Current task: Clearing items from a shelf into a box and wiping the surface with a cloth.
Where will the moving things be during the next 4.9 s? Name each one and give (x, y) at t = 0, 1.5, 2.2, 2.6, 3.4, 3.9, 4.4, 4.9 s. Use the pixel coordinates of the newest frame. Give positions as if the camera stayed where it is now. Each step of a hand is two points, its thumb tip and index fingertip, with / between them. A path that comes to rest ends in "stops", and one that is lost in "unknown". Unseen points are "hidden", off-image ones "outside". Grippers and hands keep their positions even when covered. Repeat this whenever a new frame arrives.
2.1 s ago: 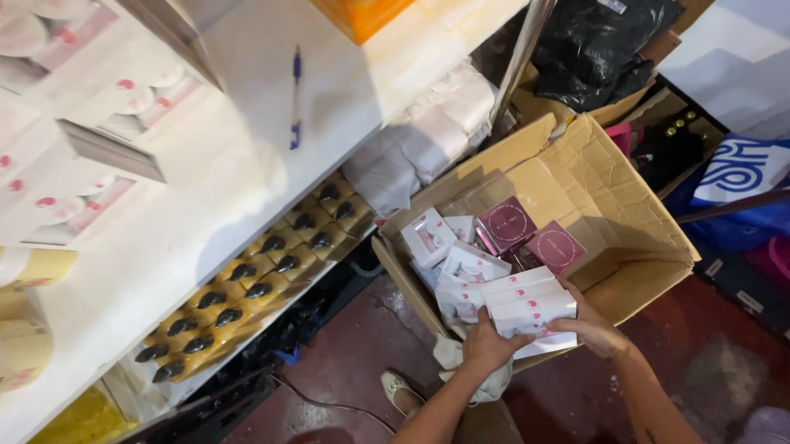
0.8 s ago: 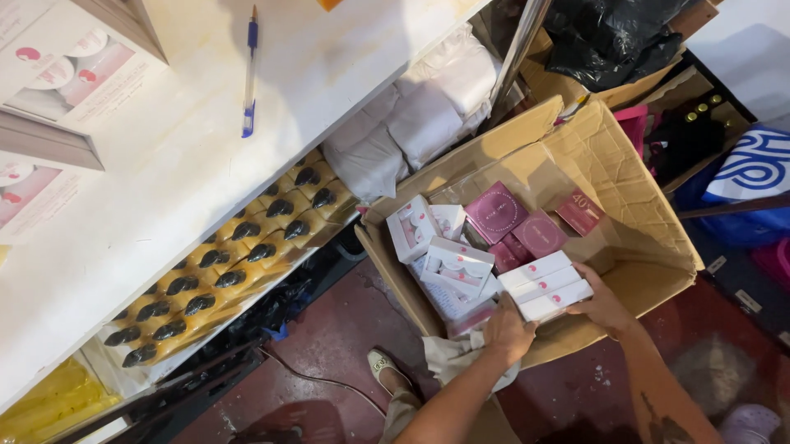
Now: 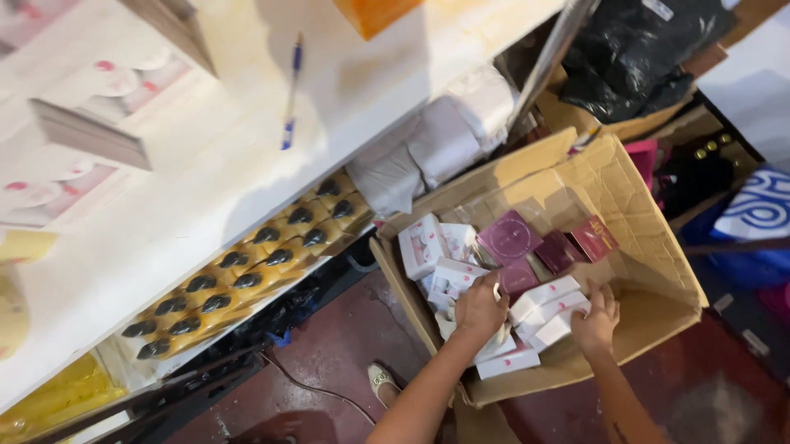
grey cleaning cloth: (490, 343) (134, 292) (125, 297) (138, 298) (136, 313) (133, 322) (134, 323) (142, 320)
white and pink cosmetic box: hidden (57, 161) (83, 185) (76, 196) (98, 206) (103, 216) (111, 218) (121, 212)
white and pink cosmetic box: hidden (5, 123) (31, 158) (17, 163) (56, 170) (61, 180) (70, 181) (83, 177)
white and pink cosmetic box: hidden hidden outside outside outside (112, 126) (41, 154) (62, 149)
white and pink cosmetic box: hidden outside outside outside outside outside (101, 69) (82, 111)
left hand: (506, 299)/(495, 269) (28, 223)/outside (55, 223)/outside (68, 226)/outside (95, 246)/(37, 199) (105, 255)/(19, 198) (108, 259)/(29, 185) (115, 257)/(49, 185)
right hand: (576, 310)/(590, 278) (81, 183)/(78, 116) (128, 196)/(100, 120) (131, 84)/(118, 36) (156, 29)/outside (190, 139)/(168, 106) (212, 65)/(218, 13) (203, 116)/(191, 72)

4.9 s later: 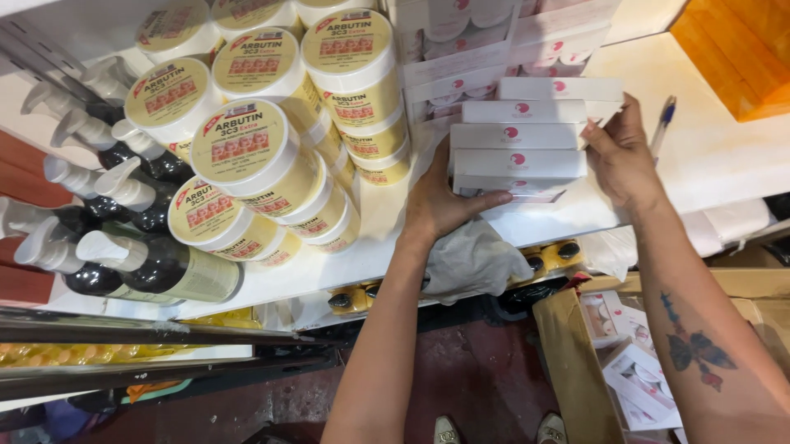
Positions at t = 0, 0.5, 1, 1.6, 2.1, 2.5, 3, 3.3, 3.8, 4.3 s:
grey cleaning cloth: (472, 260) (467, 269) (494, 292) (702, 410) outside outside (669, 430) (651, 425) (624, 412) (629, 408)
white and pink cosmetic box: (518, 173) (515, 216) (536, 245) outside outside (747, 405) (725, 378) (673, 366) (631, 338) (631, 324)
white and pink cosmetic box: (513, 137) (530, 173) (574, 201) (784, 347) (722, 406) (728, 370) (736, 406) (731, 396) (733, 398) (735, 376)
white and pink cosmetic box: (522, 112) (527, 146) (546, 174) (780, 319) (721, 394) (720, 362) (727, 373) (731, 380) (688, 392) (688, 392)
white and pink cosmetic box: (560, 94) (557, 124) (570, 147) outside (726, 385) (718, 354) (717, 361) (717, 365) (657, 378) (657, 378)
left hand: (508, 204)/(452, 130) (507, 232)/(463, 145) (528, 259)/(495, 175) (782, 405)/(700, 300) outside/(677, 405) (758, 402)/(683, 375) (710, 368)/(663, 358) (652, 361)/(621, 357) (626, 354)/(605, 349) (647, 366)/(630, 380)
right hand: (582, 127)/(600, 94) (614, 184)/(595, 137) (625, 208)/(603, 163) outside (788, 413)/(727, 410) (773, 372)/(724, 373) (768, 370)/(761, 364) (722, 401)/(772, 391) (729, 405)/(767, 403) (727, 386)/outside

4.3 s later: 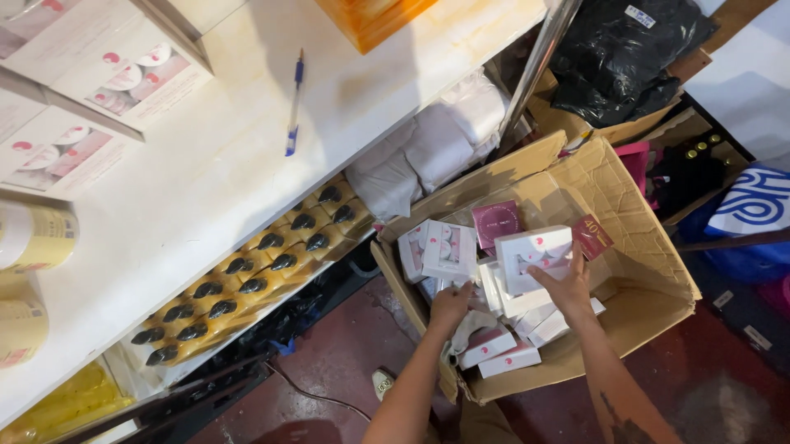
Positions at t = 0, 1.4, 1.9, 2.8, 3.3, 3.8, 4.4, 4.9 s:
grey cleaning cloth: (469, 328) (198, 275) (198, 264) (184, 269) (197, 269) (200, 267) (189, 276) (186, 276)
white and pink cosmetic box: (536, 258) (454, 349) hidden hidden hidden hidden hidden hidden
white and pink cosmetic box: hidden outside outside (4, 146) (33, 156) (61, 162) (107, 170) (92, 174)
white and pink cosmetic box: hidden (5, 158) (5, 158) (5, 158) (5, 158) (7, 135) (55, 140) (46, 141)
left hand: (470, 283)/(468, 299) (85, 207)/(45, 199) (85, 193)/(37, 184) (67, 197)/(31, 192) (80, 197)/(53, 191) (80, 198)/(54, 193) (146, 191)/(58, 165) (140, 188)/(77, 168)
right hand: (527, 273)/(580, 240) (261, 191)/(267, 125) (45, 122)/(16, 53) (90, 124)/(66, 76) (106, 144)/(94, 85) (127, 163)/(120, 104) (189, 169)/(169, 97) outside

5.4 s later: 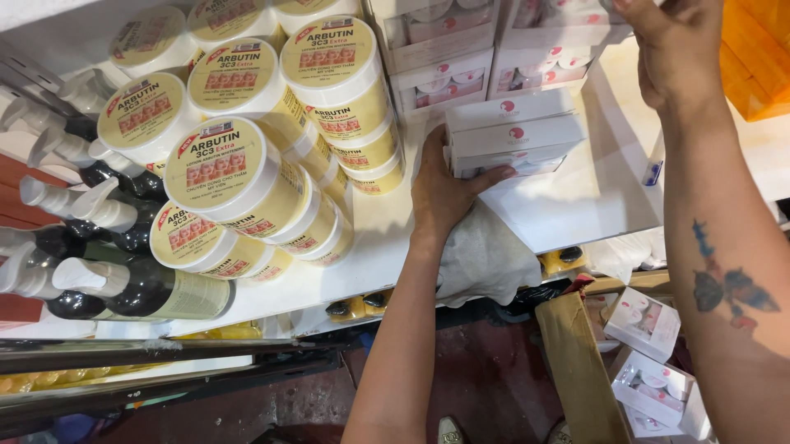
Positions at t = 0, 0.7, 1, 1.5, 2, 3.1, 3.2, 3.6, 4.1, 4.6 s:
grey cleaning cloth: (481, 257) (478, 261) (476, 264) (475, 269) (477, 273) (628, 410) (644, 425) outside outside (690, 435)
white and pink cosmetic box: (516, 147) (522, 160) (521, 162) (521, 166) (525, 186) (701, 381) (733, 404) (743, 435) (758, 413) (723, 362)
white and pink cosmetic box: (509, 111) (513, 121) (512, 124) (513, 126) (519, 145) (695, 332) (735, 357) (752, 396) (762, 381) (769, 425)
white and pink cosmetic box: hidden (523, 93) (523, 97) (525, 99) (524, 118) (634, 283) (670, 311) (697, 375) (701, 406) (705, 436)
white and pink cosmetic box: (543, 70) (543, 70) (543, 70) (552, 68) (553, 102) (734, 278) (772, 314) outside (774, 369) (782, 363)
left hand: (509, 174)/(442, 125) (512, 187)/(445, 120) (512, 190)/(451, 126) (511, 193)/(452, 126) (517, 211)/(459, 136) (679, 391)/(616, 266) (721, 412)/(654, 296) (753, 428)/(703, 387) (766, 410)/(716, 386) (711, 362)/(675, 355)

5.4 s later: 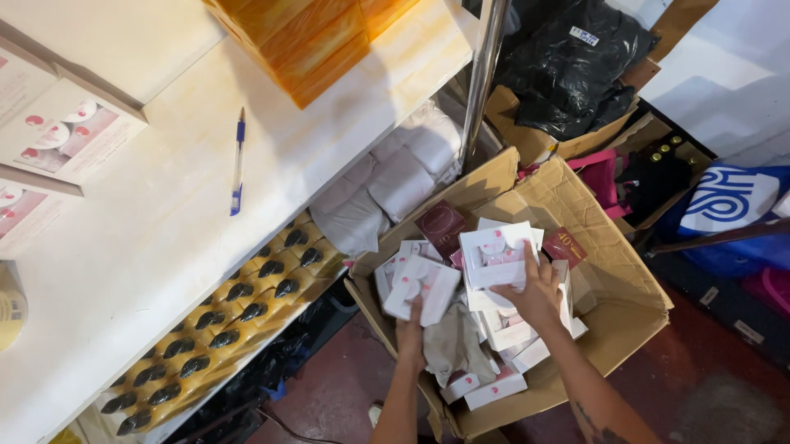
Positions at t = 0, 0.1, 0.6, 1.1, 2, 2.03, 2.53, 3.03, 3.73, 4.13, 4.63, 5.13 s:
grey cleaning cloth: (454, 348) (456, 351) (434, 358) (315, 356) (85, 372) (91, 368) (97, 371) (73, 382) (96, 378) (98, 380) (104, 374) (123, 367)
blue ballpoint pen: (238, 162) (238, 162) (238, 162) (238, 162) (218, 109) (218, 108) (249, 139) stops
left hand: (416, 299)/(414, 297) (426, 299)/(418, 297) (424, 307)/(415, 323) (298, 305)/(293, 301) outside outside outside outside outside outside outside outside/(10, 285)
right hand: (491, 292)/(528, 242) (487, 287)/(526, 238) (470, 300)/(496, 260) (361, 326)/(367, 284) (190, 187)/(202, 154) (189, 184)/(199, 149) outside outside outside outside (1, 247)/outside (36, 273)/(31, 213)

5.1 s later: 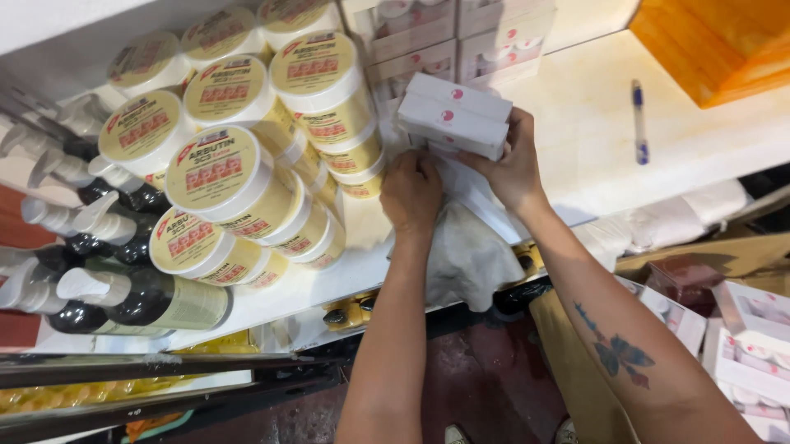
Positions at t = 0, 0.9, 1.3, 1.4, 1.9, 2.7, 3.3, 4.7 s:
grey cleaning cloth: (469, 261) (570, 276) (600, 377) (601, 385) (617, 390) (614, 384) (638, 401) (535, 267)
white and pink cosmetic box: (452, 125) (719, 369) (723, 394) (718, 397) (720, 377) (728, 390) (690, 315) (699, 340)
white and pink cosmetic box: (459, 95) (759, 347) (747, 366) (735, 365) (789, 415) outside (756, 370) outside
left hand: (422, 157)/(424, 157) (559, 285)/(570, 285) (675, 372)/(659, 346) (681, 378)/(661, 349) (707, 377)/(660, 342) (700, 386)/(656, 357) (678, 331)/(637, 332) (507, 159)/(493, 137)
right hand: (456, 157)/(495, 110) (724, 391)/(743, 374) (720, 405)/(751, 389) (713, 409)/(750, 390) outside outside (747, 398)/(726, 396) (724, 289)/(770, 265)

